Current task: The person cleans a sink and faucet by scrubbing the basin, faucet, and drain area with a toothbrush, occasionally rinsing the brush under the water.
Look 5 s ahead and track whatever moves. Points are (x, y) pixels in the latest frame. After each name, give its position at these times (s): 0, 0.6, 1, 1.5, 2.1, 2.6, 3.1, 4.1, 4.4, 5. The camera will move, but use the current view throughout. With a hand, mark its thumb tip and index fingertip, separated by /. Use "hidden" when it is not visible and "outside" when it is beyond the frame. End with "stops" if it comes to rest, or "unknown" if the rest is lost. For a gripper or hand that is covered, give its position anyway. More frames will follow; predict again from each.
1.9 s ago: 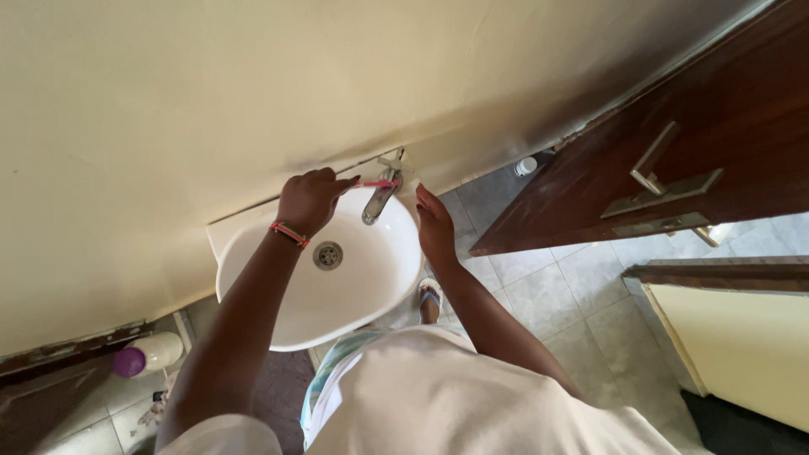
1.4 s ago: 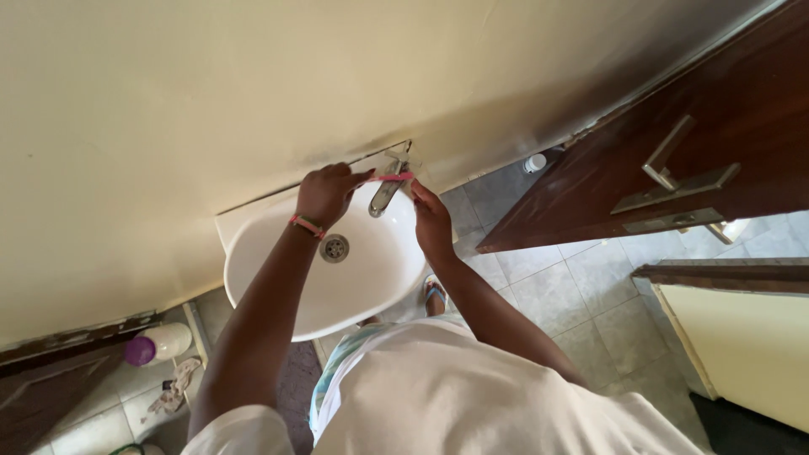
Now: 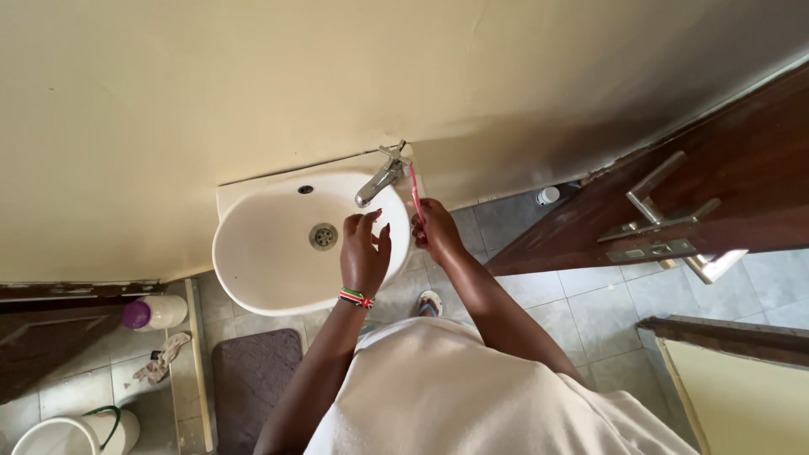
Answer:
pink toothbrush: (416, 197) (407, 189) (397, 187) (394, 188) (393, 186) (391, 187) (393, 187) (396, 210) (410, 192) (415, 172)
left hand: (387, 229)/(379, 213) (384, 232)/(379, 216) (384, 231)/(383, 216) (383, 231)/(384, 216) (380, 226)/(380, 213) (373, 224)/(368, 210) (375, 222)/(367, 209) (402, 243)/(393, 221) (422, 223)/(412, 198) (424, 208)/(412, 176)
right hand: (419, 207)/(410, 204) (409, 201)/(403, 187) (400, 201)/(396, 187) (396, 207)/(393, 188) (396, 197)/(391, 181) (391, 197)/(389, 178) (394, 197)/(391, 181) (437, 188)/(434, 176) (426, 152)/(414, 148) (424, 150)/(407, 149)

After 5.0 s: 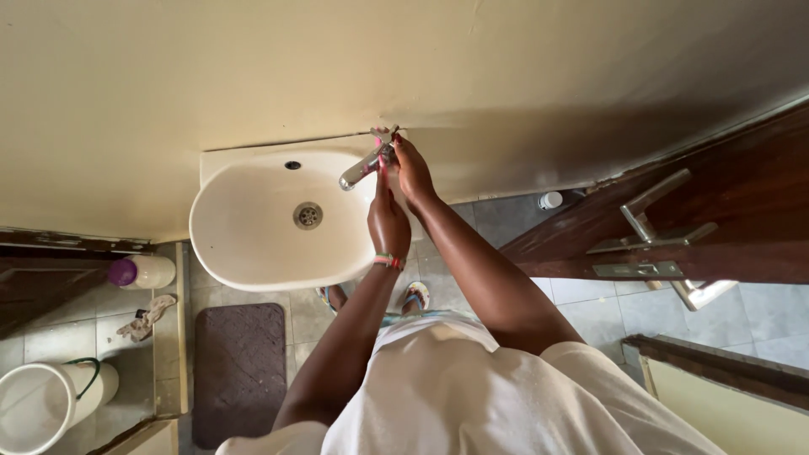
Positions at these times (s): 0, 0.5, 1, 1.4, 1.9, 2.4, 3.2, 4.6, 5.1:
pink toothbrush: (382, 162) (380, 172) (386, 165) (381, 158) (372, 187) (385, 155) (381, 155) (382, 187) (400, 183)
left hand: (388, 200)/(379, 166) (393, 213)/(382, 183) (402, 201)/(387, 172) (392, 189)/(381, 162) (370, 225)/(366, 202) (374, 202)/(377, 166) (367, 198)/(372, 170) (369, 234)/(374, 199) (403, 224)/(395, 199)
right hand: (399, 140)/(383, 137) (396, 143)/(384, 136) (396, 141)/(384, 133) (395, 130)/(382, 132) (389, 132)/(382, 135) (404, 120)/(379, 126) (399, 122)/(386, 125) (411, 152)/(397, 149) (400, 189)/(394, 194)

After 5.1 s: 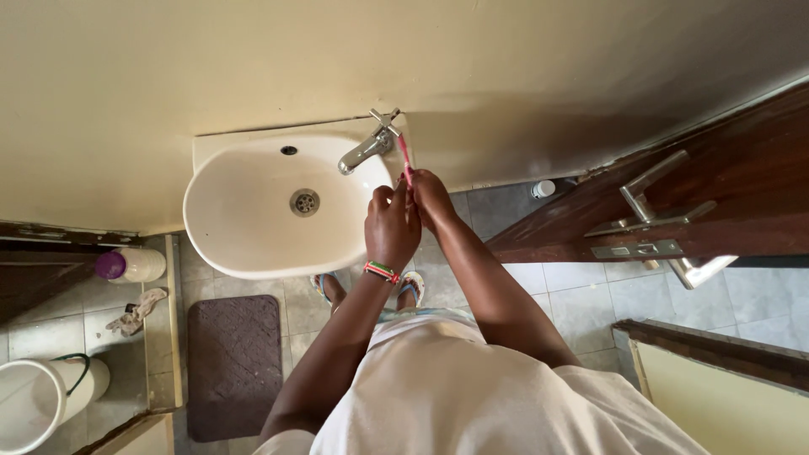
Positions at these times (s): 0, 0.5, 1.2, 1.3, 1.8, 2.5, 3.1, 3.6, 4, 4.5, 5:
pink toothbrush: (407, 167) (417, 155) (405, 143) (413, 151) (419, 151) (408, 163) (370, 167) (373, 168) (378, 163) stops
left hand: (410, 207)/(402, 181) (384, 203)/(377, 181) (385, 201)/(382, 182) (384, 200)/(382, 181) (377, 202)/(376, 185) (392, 196)/(392, 173) (347, 201)/(359, 173) (355, 200)/(362, 174) (360, 203)/(368, 172) (359, 191)/(374, 162) (357, 191)/(371, 172)
right hand: (406, 175)/(400, 180) (414, 163)/(418, 170) (410, 154)/(408, 150) (421, 175)/(424, 172) (429, 164)/(434, 168) (403, 178)/(397, 177) (398, 174)/(393, 167) (406, 165)/(408, 150) (414, 171)/(410, 152) (423, 168)/(422, 153) (428, 161)/(422, 150)

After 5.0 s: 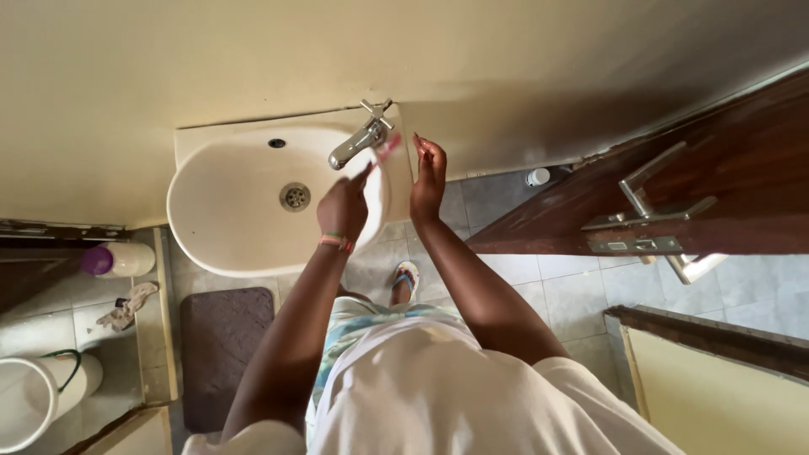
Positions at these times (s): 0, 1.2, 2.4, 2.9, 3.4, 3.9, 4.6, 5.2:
pink toothbrush: (379, 157) (304, 147) (209, 134) (247, 134) (237, 139) (196, 148) (165, 145) (202, 142)
left hand: (356, 185)/(371, 165) (279, 180)/(292, 154) (168, 162)/(195, 136) (216, 170)/(237, 138) (216, 171)/(224, 147) (187, 193)/(191, 160) (124, 174)/(147, 151) (167, 167)/(185, 149)
right hand: (430, 153)/(422, 142) (345, 151)/(370, 128) (359, 157)/(390, 142) (276, 189)/(271, 173) (278, 194)/(272, 182) (272, 191)/(266, 178) (252, 189)/(246, 177) (247, 187)/(243, 173)

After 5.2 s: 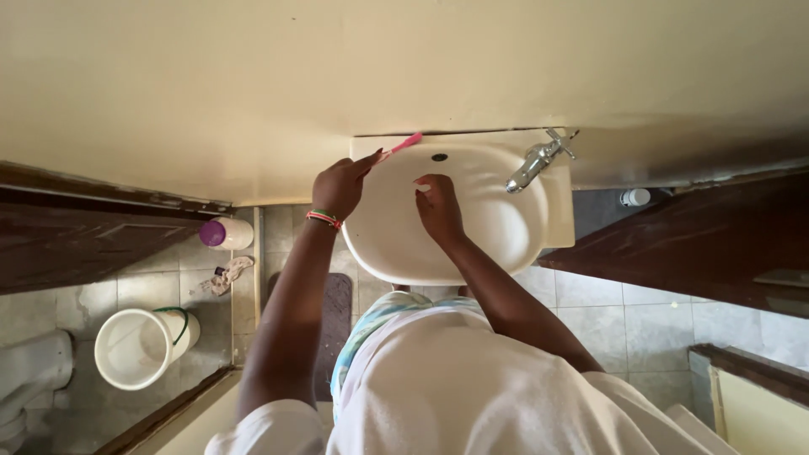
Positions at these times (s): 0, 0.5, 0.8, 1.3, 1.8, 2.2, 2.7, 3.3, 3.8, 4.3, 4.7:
pink toothbrush: (392, 150) (425, 145) (423, 143) (476, 148) (384, 145) (416, 140) (475, 149) (422, 150) (417, 158) (405, 153) (424, 171)
left hand: (358, 170)/(375, 155) (398, 147)/(413, 142) (393, 150)/(408, 141) (432, 156)/(459, 141) (354, 160)/(371, 146) (382, 159)/(404, 141) (434, 175)/(455, 150) (397, 187)/(412, 158) (393, 186)/(403, 167) (386, 180)/(396, 158) (402, 187)/(403, 179)
right hand: (419, 196)/(419, 183) (453, 193)/(456, 180) (460, 192)/(464, 180) (461, 192)/(466, 180) (462, 193)/(465, 182) (463, 193)/(466, 181) (447, 201)/(451, 194) (440, 216)/(445, 215) outside/(588, 448) outside (479, 283)/(459, 287)

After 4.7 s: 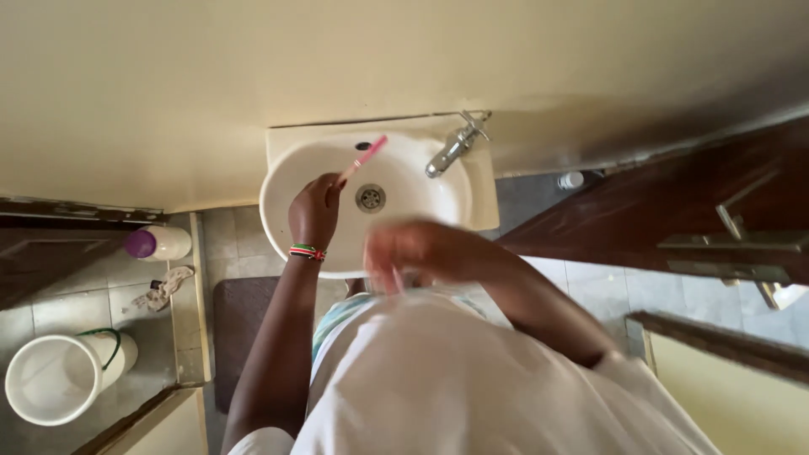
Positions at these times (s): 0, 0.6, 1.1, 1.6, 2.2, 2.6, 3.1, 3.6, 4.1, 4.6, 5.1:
pink toothbrush: (358, 163) (340, 146) (348, 149) (355, 150) (279, 125) (341, 150) (289, 171) (292, 157) (384, 183) (423, 198) (426, 181)
left hand: (338, 181)/(338, 174) (322, 132)/(317, 135) (339, 148)/(325, 149) (340, 148)/(324, 152) (281, 130)/(259, 135) (329, 147)/(305, 151) (285, 162)/(269, 167) (276, 154)/(267, 161) (364, 203)/(372, 192) (416, 205)/(414, 205) (423, 179)/(425, 185)
right hand: (408, 268)/(394, 275) (390, 203)/(393, 206) (389, 197)/(392, 198) (390, 191)/(391, 191) (393, 186)/(393, 186) (396, 185)/(395, 185) (386, 194)/(387, 191) (378, 200)/(380, 197) (449, 177)/(450, 171) (467, 126)/(473, 112) (468, 130)/(470, 125)

